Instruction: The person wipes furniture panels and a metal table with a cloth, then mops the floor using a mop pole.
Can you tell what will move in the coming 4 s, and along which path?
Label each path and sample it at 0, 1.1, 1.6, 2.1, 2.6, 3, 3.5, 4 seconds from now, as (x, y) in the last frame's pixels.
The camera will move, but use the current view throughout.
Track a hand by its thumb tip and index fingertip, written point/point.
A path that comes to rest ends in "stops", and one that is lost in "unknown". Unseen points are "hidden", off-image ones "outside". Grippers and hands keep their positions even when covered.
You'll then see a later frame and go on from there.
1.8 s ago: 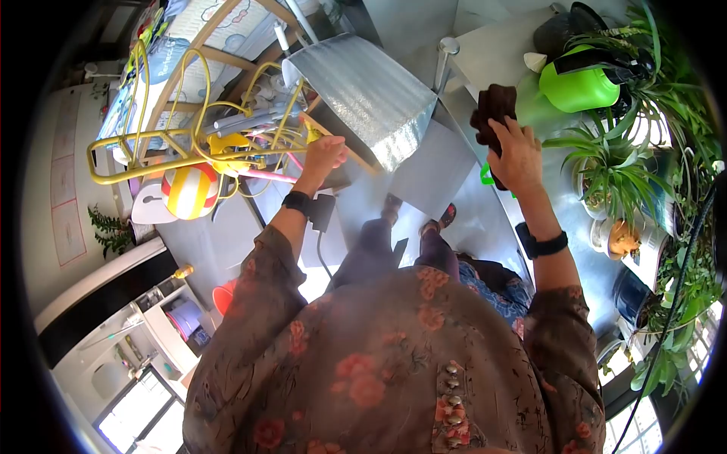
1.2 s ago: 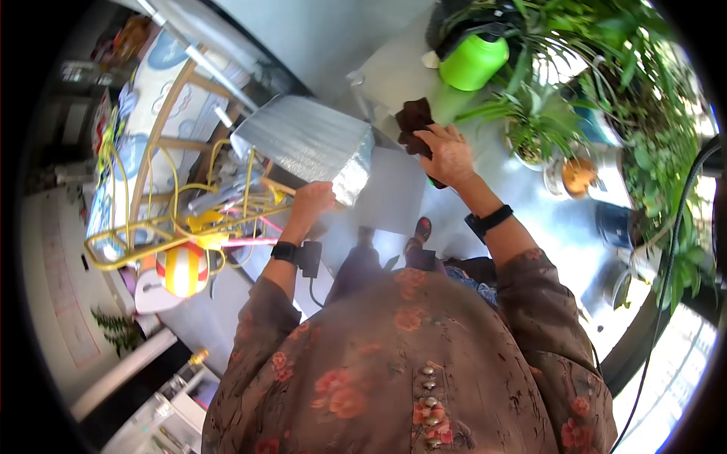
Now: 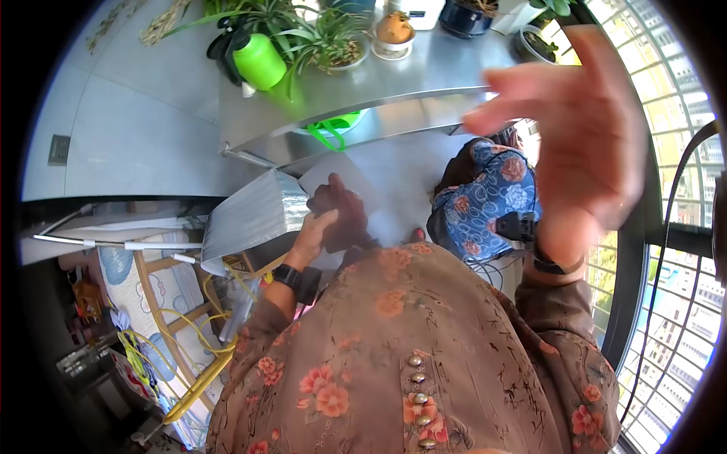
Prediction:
dark brown cloth: (342, 216) (370, 206) (369, 205) (449, 203) (443, 215) (444, 212) (439, 226) (430, 212)
left hand: (334, 212)/(341, 206) (365, 200)/(370, 199) (366, 199)/(369, 200) (429, 230)/(436, 215) (408, 213)/(409, 199) (411, 219)/(414, 194) (411, 224)/(413, 208) (379, 191)/(386, 178)

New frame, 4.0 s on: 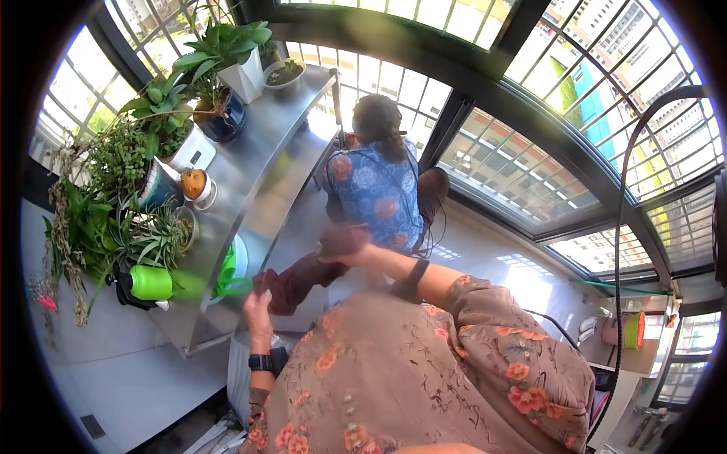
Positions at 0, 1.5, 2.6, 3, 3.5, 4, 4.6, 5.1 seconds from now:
dark brown cloth: (309, 272) (293, 300) (377, 279) (382, 269) (344, 254) (310, 268) (313, 278) (299, 285)
left hand: (268, 295)/(267, 282) (265, 301)/(272, 287) (299, 285)/(303, 284) (301, 271)/(302, 270) (307, 269)/(309, 267) (301, 247)/(319, 250) (304, 274)/(308, 272) (287, 282)/(291, 279)
right hand: (320, 262)/(327, 252) (318, 297)/(312, 292) (378, 288)/(373, 280) (385, 277)/(377, 270) (351, 263)/(346, 258) (322, 286)/(318, 281) (341, 264)/(345, 256) (356, 273)/(358, 271)

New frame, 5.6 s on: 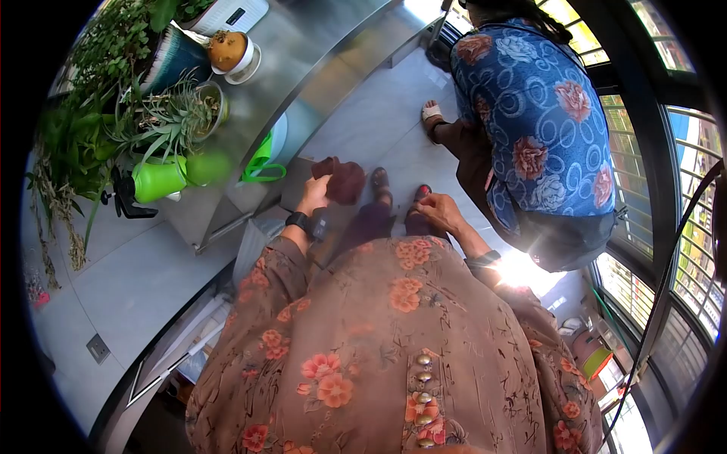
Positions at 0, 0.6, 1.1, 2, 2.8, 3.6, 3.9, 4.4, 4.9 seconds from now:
dark brown cloth: (342, 180) (343, 179) (334, 190) (339, 185) (341, 189) (340, 189) (342, 188) (329, 155) (335, 176)
left hand: (332, 174)/(334, 169) (332, 175)/(334, 174) (326, 185)/(328, 184) (330, 179)/(332, 179) (331, 183)/(332, 182) (331, 182)/(332, 183) (332, 181)/(333, 182) (316, 150)/(319, 144) (325, 171)/(329, 167)
right hand: (418, 207)/(422, 204) (430, 210)/(431, 207) (423, 211)/(427, 206) (425, 210)/(429, 204) (427, 212)/(431, 206) (439, 211)/(443, 207) (444, 212)/(447, 210) (438, 209)/(442, 205) (434, 203)/(439, 199)

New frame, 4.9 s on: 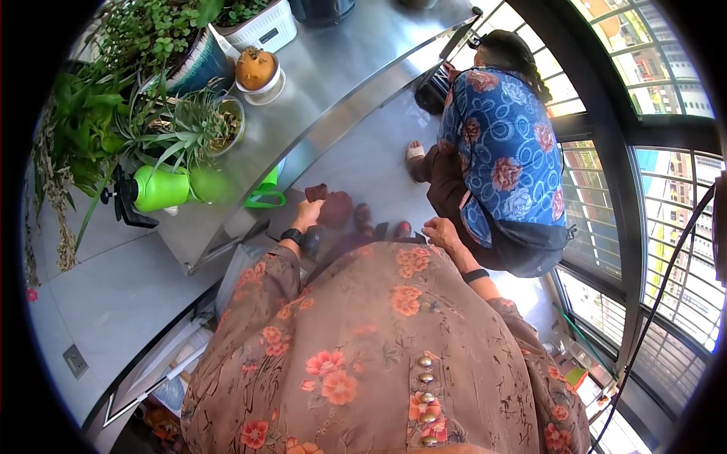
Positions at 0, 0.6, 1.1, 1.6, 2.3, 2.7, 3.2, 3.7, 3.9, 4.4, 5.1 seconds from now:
dark brown cloth: (332, 205) (325, 214) (336, 177) (351, 178) (347, 184) (339, 212) (334, 223) (333, 227) (334, 225) (333, 220) (334, 219)
left hand: (323, 199)/(325, 196) (315, 205)/(316, 206) (325, 169)/(326, 166) (341, 167)/(341, 163) (340, 178)/(339, 176) (328, 211)/(327, 207) (324, 220)/(322, 215) (324, 223)/(322, 218) (324, 223)/(322, 217) (324, 216)/(322, 210) (326, 213)/(322, 208)
right hand: (423, 230)/(426, 227) (418, 228)/(420, 224) (420, 223)/(421, 220) (419, 227)/(421, 222) (410, 227)/(409, 226) (410, 229)/(410, 227) (413, 234)/(413, 230) (415, 234)/(415, 229) (416, 232)/(417, 226) (417, 225)/(419, 218) (424, 217)/(425, 211)

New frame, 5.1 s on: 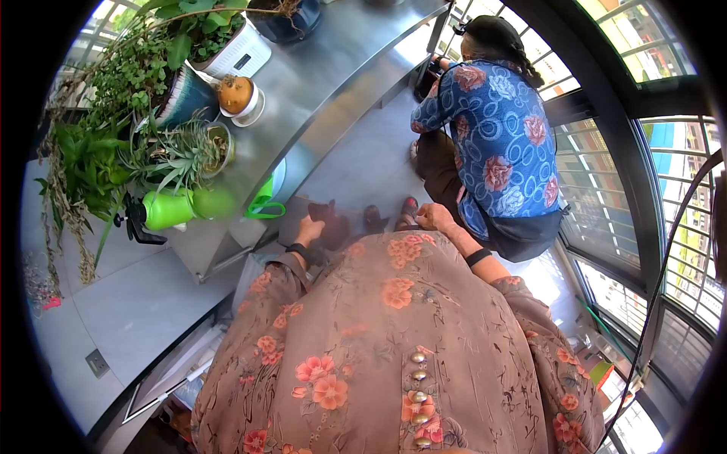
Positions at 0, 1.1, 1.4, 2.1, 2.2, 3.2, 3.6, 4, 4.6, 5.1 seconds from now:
dark brown cloth: (332, 226) (308, 226) (308, 218) (298, 211) (297, 209) (303, 209) (317, 201) (307, 193) (355, 182) (350, 174)
left hand: (322, 221)/(320, 216) (305, 224)/(300, 220) (304, 222)/(301, 217) (303, 226)/(299, 220) (299, 221)/(296, 218) (314, 218)/(308, 211) (334, 214)/(331, 210) (329, 200)/(324, 197) (412, 205)/(420, 191) (396, 186)/(402, 171)
right hand: (416, 220)/(418, 214) (421, 220)/(422, 217) (417, 222)/(418, 218) (415, 233)/(417, 229) (417, 233)/(419, 229) (435, 241)/(439, 240) (465, 236)/(467, 237) (471, 229)/(474, 227) (442, 216)/(435, 202) (462, 222)/(460, 210)

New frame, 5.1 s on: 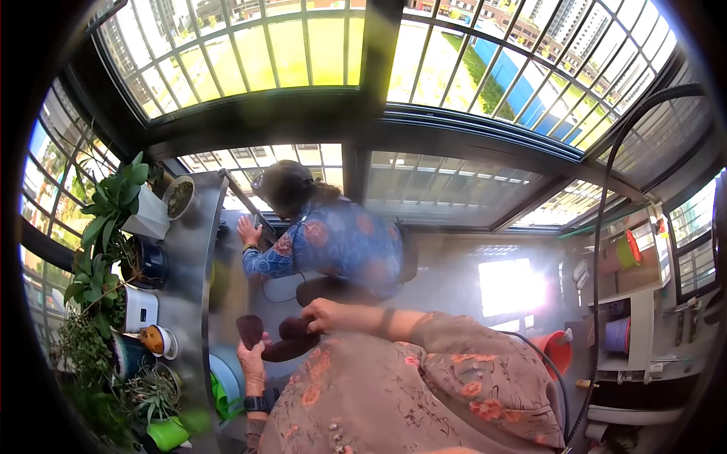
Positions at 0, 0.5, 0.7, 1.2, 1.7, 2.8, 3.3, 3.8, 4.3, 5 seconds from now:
dark brown cloth: (278, 343) (286, 359) (291, 363) (284, 343) (295, 335) (285, 322) (285, 322) hidden hidden hidden
left hand: (262, 343)/(260, 331) (244, 356)/(242, 348) (251, 349)/(249, 337) (262, 333)/(259, 322) (256, 350)/(248, 347) (272, 400)/(275, 400) (274, 376)/(275, 376) (375, 304)/(372, 305) (494, 249)/(489, 249) (679, 274)/(689, 246)
right hand: (312, 334)/(308, 326) (325, 323)/(325, 317) (333, 331)/(329, 325) (314, 353)/(311, 347) (312, 349)/(316, 342) (311, 352)/(311, 346) (435, 368)/(439, 364) (497, 352)/(494, 353) (517, 359)/(514, 360) (535, 374)/(532, 376)

